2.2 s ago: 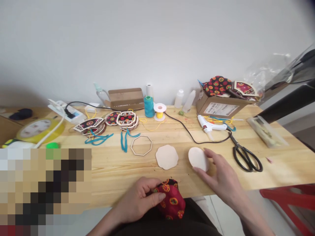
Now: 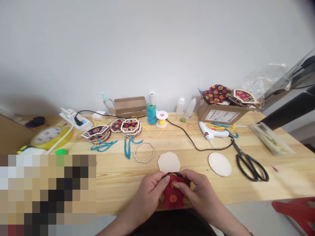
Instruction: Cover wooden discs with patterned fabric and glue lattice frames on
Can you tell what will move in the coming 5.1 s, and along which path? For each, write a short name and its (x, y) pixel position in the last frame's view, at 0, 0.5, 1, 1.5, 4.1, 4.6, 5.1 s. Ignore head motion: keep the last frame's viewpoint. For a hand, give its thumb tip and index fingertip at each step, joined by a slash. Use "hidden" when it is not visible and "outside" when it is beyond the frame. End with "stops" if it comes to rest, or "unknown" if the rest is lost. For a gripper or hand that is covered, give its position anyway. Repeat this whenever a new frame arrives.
red patterned fabric circle: (172, 193) (178, 177) (178, 173) (197, 159) stops
black patterned fabric circle: (174, 174) (177, 162) (178, 157) (171, 163) hidden hidden hidden
black patterned fabric piece: hidden hidden hidden hidden hidden (213, 88) (213, 79)
bunch of black patterned fabric pieces: (218, 94) (218, 94) (218, 94) (218, 94) (213, 94) (210, 91) (207, 83)
left hand: (170, 176)/(176, 181) (177, 166)/(183, 166) (170, 161)/(177, 161) (160, 157)/(169, 155) unknown
right hand: (176, 182)/(177, 187) (182, 164)/(184, 172) (183, 166)/(184, 163) (206, 153)/(206, 154) (212, 87)/(215, 85) (213, 80)/(214, 81) (210, 74)/(207, 76)

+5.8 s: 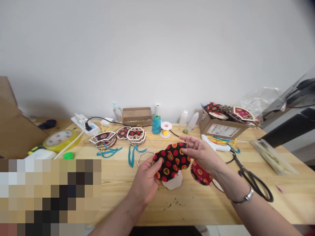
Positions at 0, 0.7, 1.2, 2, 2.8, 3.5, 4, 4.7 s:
black patterned fabric piece: (178, 156) (179, 154) (189, 179) (176, 170) (171, 193) (178, 176) (179, 178) (174, 173)
bunch of black patterned fabric pieces: (165, 165) (162, 166) (163, 162) (171, 153) (223, 109) stops
left hand: (166, 158)/(167, 153) (164, 159)/(164, 153) (163, 156)/(163, 152) (169, 165)/(166, 159) (167, 185)/(171, 183) (169, 176)/(168, 183) (169, 176)/(167, 175) (167, 171)/(165, 179)
right hand: (181, 150)/(179, 138) (183, 146)/(184, 145) (187, 165)/(187, 163) (174, 161)/(174, 161) (182, 173)/(178, 170) (181, 169)/(182, 173) (181, 170)/(183, 175) (180, 167)/(181, 167)

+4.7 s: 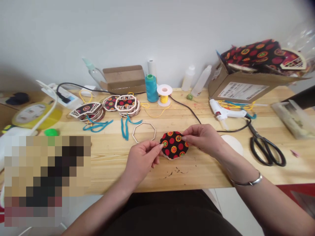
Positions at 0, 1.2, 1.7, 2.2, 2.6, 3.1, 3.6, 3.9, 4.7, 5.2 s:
left hand: (165, 144)/(162, 152) (163, 147)/(160, 153) (164, 147)/(159, 151) (164, 153)/(165, 143) (158, 156)/(157, 138) (158, 158)/(157, 134) (161, 158)/(167, 147) (160, 160)/(167, 153) (164, 152)/(167, 145) (166, 152)/(166, 143)
right hand: (181, 138)/(182, 138) (180, 140)/(179, 140) (180, 139)/(180, 138) (175, 161)/(166, 147) (169, 169)/(164, 148) (166, 170)/(164, 147) (166, 170)/(165, 147) (166, 169)/(165, 147) (176, 157)/(168, 142) (169, 166)/(171, 139)

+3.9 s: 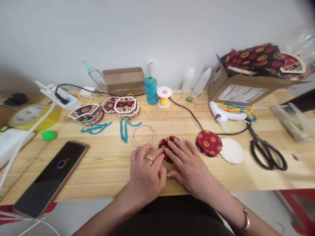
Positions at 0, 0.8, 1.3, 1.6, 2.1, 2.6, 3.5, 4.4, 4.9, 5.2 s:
left hand: (160, 163)/(167, 156) (163, 155)/(167, 148) (165, 155)/(166, 146) (165, 155)/(166, 147) (165, 156)/(164, 154) (156, 155)/(162, 152) (162, 165)/(170, 156) (167, 153)/(168, 156) (166, 153)/(168, 142) (166, 153)/(168, 143)
right hand: (166, 173)/(164, 150) (176, 161)/(168, 145) (169, 169)/(171, 141) (173, 166)/(179, 136) (175, 176)/(175, 145) stops

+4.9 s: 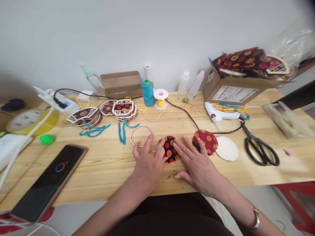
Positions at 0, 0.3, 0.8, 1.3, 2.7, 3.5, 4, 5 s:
left hand: (164, 153)/(166, 142) (164, 154)/(166, 144) (164, 154)/(165, 143) (164, 154)/(165, 142) (149, 151)/(154, 148) (153, 159)/(166, 154) (154, 161)/(164, 155) (159, 157)/(163, 157)
right hand: (173, 175)/(173, 145) (173, 175)/(175, 139) (163, 171)/(165, 141) (163, 173)/(169, 140) (172, 189)/(169, 154) (169, 192)/(168, 151) (157, 176)/(160, 143) (156, 180)/(158, 146)

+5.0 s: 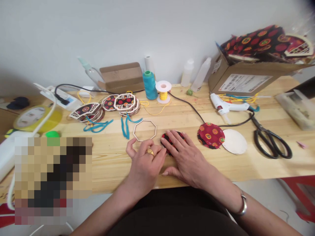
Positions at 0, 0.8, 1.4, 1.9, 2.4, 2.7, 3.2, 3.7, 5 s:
left hand: (163, 151)/(167, 151) (163, 153)/(166, 154) (163, 154)/(166, 156) (164, 155)/(169, 149) (159, 160)/(167, 154) (159, 160)/(169, 153) (159, 160)/(167, 154) (157, 161)/(167, 151) (162, 136)/(160, 122)

